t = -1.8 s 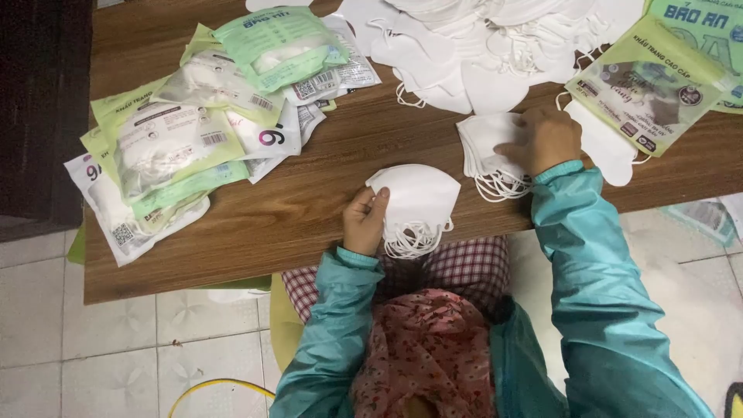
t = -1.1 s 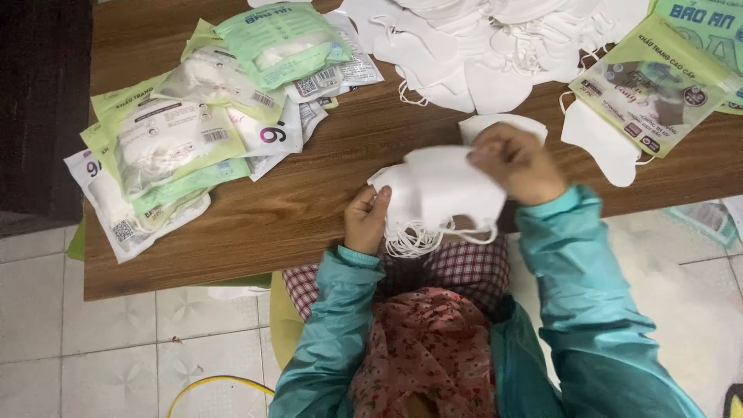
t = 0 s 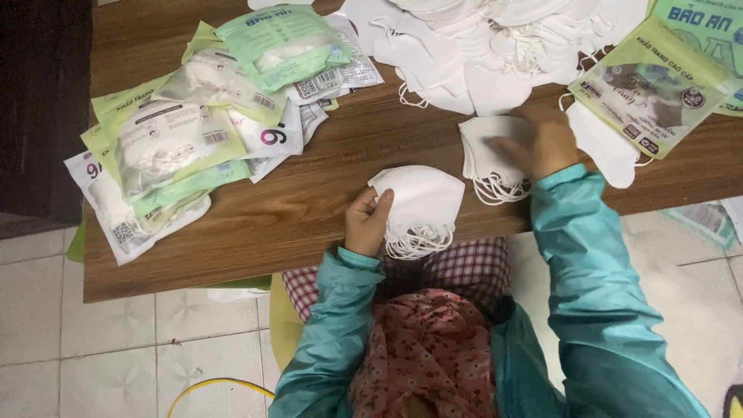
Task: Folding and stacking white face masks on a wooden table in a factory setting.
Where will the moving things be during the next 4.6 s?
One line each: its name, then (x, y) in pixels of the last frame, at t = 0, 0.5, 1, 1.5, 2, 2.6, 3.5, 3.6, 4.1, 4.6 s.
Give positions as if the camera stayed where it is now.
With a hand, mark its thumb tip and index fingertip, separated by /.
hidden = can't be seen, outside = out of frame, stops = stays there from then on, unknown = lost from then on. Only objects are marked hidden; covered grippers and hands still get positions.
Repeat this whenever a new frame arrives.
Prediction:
thick stack of white face masks: (417, 207) (417, 206) (419, 207) (418, 209) (418, 206) (413, 202) (400, 165) stops
thin stack of white face masks: hidden hidden hidden hidden hidden hidden (410, 208) (411, 210) (414, 205) (384, 207)
white face mask: (493, 144) (498, 142) (512, 134) (421, 189) (418, 193) (414, 196) (404, 192) (405, 191) (418, 178) (391, 187)
left hand: (388, 191)/(392, 187) (385, 194)/(387, 188) (393, 195)/(374, 168) (382, 190)/(393, 181) (383, 189)/(391, 180) (381, 190)/(386, 181) (360, 190)/(368, 178) (367, 192)/(377, 181) (380, 194)/(386, 180) (347, 187)/(354, 183)
right hand: (497, 138)/(511, 114) (502, 150)/(527, 111) (534, 119)/(544, 120) (436, 168)/(437, 151) (434, 174)/(438, 159) (440, 186)/(449, 177) (453, 182)/(455, 176) (449, 183)/(451, 178) (444, 185)/(446, 179) (500, 157)/(527, 124)

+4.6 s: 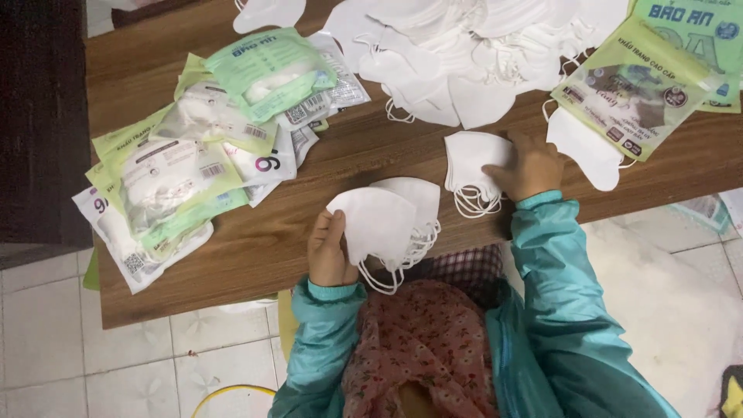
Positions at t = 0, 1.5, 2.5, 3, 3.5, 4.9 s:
thin stack of white face masks: (374, 228) (388, 229) (379, 230) (373, 228) (394, 231) (358, 234)
white face mask: (478, 159) (411, 221) (381, 224) (371, 224) hidden hidden
white face mask: hidden (479, 159) (469, 165) (443, 206) (395, 227) (351, 230)
white face mask: hidden hidden hidden (454, 160) (454, 160) (408, 221)
left hand: (338, 212)/(345, 206) (367, 225)/(364, 209) (340, 223)/(343, 217) (350, 222)/(348, 213) (360, 227)/(360, 215) (332, 230)/(331, 214)
right hand: (484, 169)/(508, 136) (445, 195)/(440, 182) (497, 158)/(503, 155) (471, 176)/(474, 165) (426, 202)/(428, 198) (441, 194)/(443, 177)

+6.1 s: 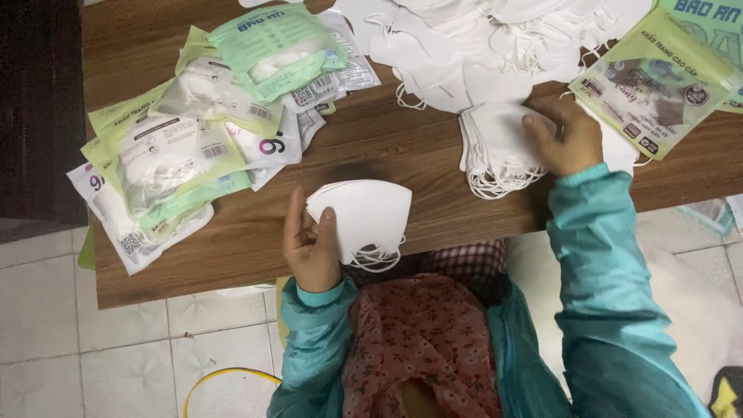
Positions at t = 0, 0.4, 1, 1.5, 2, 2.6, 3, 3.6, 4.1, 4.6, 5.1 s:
thin stack of white face masks: (362, 218) (376, 223) (378, 223) (377, 220) (384, 224) (399, 223) (399, 224) (393, 220) (403, 222) stops
white face mask: (365, 214) (379, 220) (381, 219) (380, 215) hidden hidden hidden hidden hidden hidden hidden
white face mask: hidden (501, 135) (498, 135) (506, 137) (423, 211) (403, 219) (403, 219) (395, 215) hidden hidden hidden
white face mask: hidden hidden hidden hidden (504, 134) (504, 134) (500, 134) (467, 175) (407, 215) (399, 216) (401, 217)
left hand: (326, 212)/(297, 190) (343, 217)/(341, 203) (347, 215)/(346, 203) (348, 210)/(347, 196) (366, 211)/(366, 196) (359, 213)/(359, 206) (361, 214)/(359, 207) (360, 210)/(358, 203) (367, 210)/(363, 202) (357, 213)/(356, 206) (360, 210)/(359, 203)
right hand: (525, 118)/(529, 102) (507, 137)/(534, 100) (515, 135)/(531, 112) (527, 122)/(528, 111) (437, 187)/(432, 185) (505, 132)/(524, 105) (512, 142)/(540, 105) (497, 154)/(504, 142) (431, 192)/(435, 186) (491, 142)/(500, 134) (515, 136)/(534, 111)

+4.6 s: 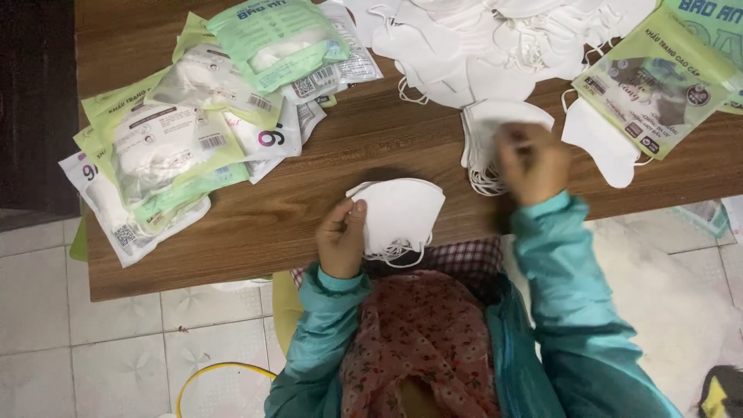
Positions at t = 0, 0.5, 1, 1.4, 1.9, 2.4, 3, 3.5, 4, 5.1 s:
white face mask: (506, 120) (504, 128) (447, 195) (414, 210) (418, 204) (407, 211) (403, 212) (406, 212) (403, 211) hidden
white face mask: hidden hidden (507, 131) (507, 131) (507, 131) (507, 131) (507, 131) (503, 133) (512, 136) (409, 212)
right hand: (496, 137)/(504, 129) (519, 132)/(539, 107) (468, 173)/(473, 164) (444, 191)/(448, 184) (444, 183)/(447, 179) (430, 192)/(432, 188) (491, 148)/(495, 146) (516, 136)/(538, 111) (535, 123)/(547, 122) (427, 198)/(437, 195)

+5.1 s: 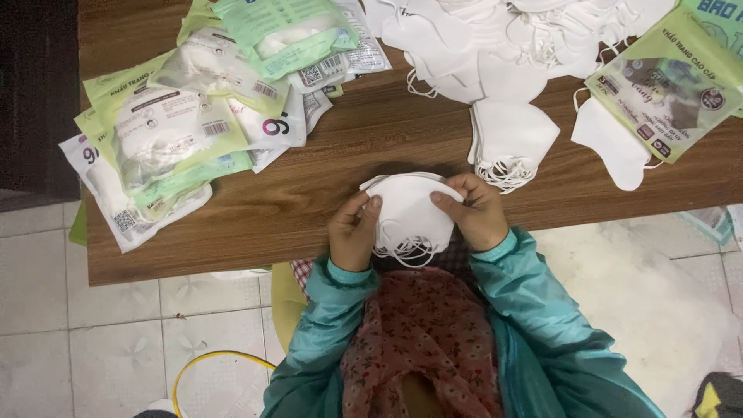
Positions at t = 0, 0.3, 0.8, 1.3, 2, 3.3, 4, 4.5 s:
thin stack of white face masks: (410, 214) (409, 215) (407, 213) (407, 213) (409, 212) (413, 207) (328, 203) (384, 218)
white face mask: (515, 130) (515, 130) (515, 130) (508, 128) (510, 133) (414, 203) hidden hidden
small bunch of white face masks: hidden hidden hidden hidden hidden hidden (389, 210) (516, 144)
left hand: (371, 201)/(370, 193) (372, 204)/(370, 195) (368, 201)/(368, 192) (366, 202)/(366, 194) (368, 200)/(368, 192) (389, 199)/(384, 180) (297, 198)/(289, 179) (350, 201)/(345, 187)
right hand: (432, 194)/(443, 191) (429, 196)/(438, 192) (518, 131)/(545, 100) (517, 140)/(545, 117) (520, 135)/(534, 121) (420, 205)/(432, 181) (406, 203)/(417, 179) (533, 120)/(545, 97)

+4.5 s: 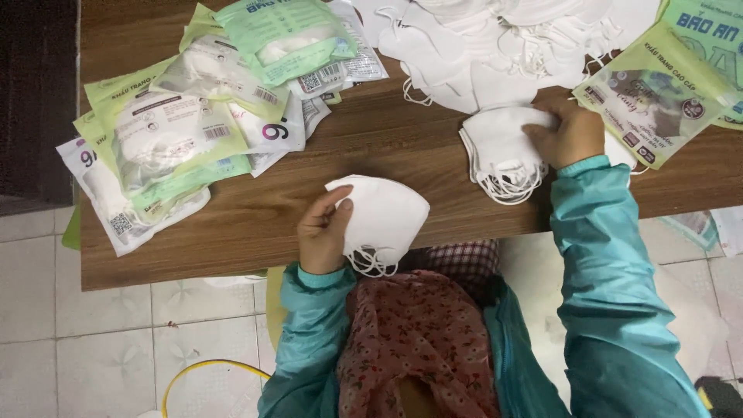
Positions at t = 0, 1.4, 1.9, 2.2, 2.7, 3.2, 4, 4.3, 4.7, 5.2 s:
thin stack of white face masks: (381, 218) (401, 213) (403, 215) (393, 211) (390, 208) (390, 207) (397, 215) (398, 212) (399, 211) (382, 214)
white face mask: hidden (406, 208) (407, 211) (395, 205) (393, 202) (392, 200) hidden hidden hidden hidden
white face mask: hidden (509, 128) (509, 128) (509, 128) (502, 133) (481, 161) (401, 209) (399, 206) (401, 205) hidden
white face mask: hidden hidden hidden hidden hidden hidden (499, 133) (501, 134) (500, 138) (426, 201)
left hand: (348, 201)/(343, 187) (372, 203)/(362, 204) (383, 204)/(385, 193) (364, 202)/(368, 191) (363, 199)/(364, 186) (365, 200)/(366, 185) (365, 202)/(368, 193) (364, 202)/(341, 177) (373, 201)/(376, 188) (377, 201)/(377, 188)
right hand: (523, 125)/(534, 104) (425, 191)/(431, 188) (423, 193)/(428, 192) (490, 145)/(492, 140) (515, 143)/(538, 111) (512, 140)/(521, 130) (501, 136)/(516, 117) (510, 148)/(536, 115) (530, 128)/(534, 120) (445, 177)/(448, 169)

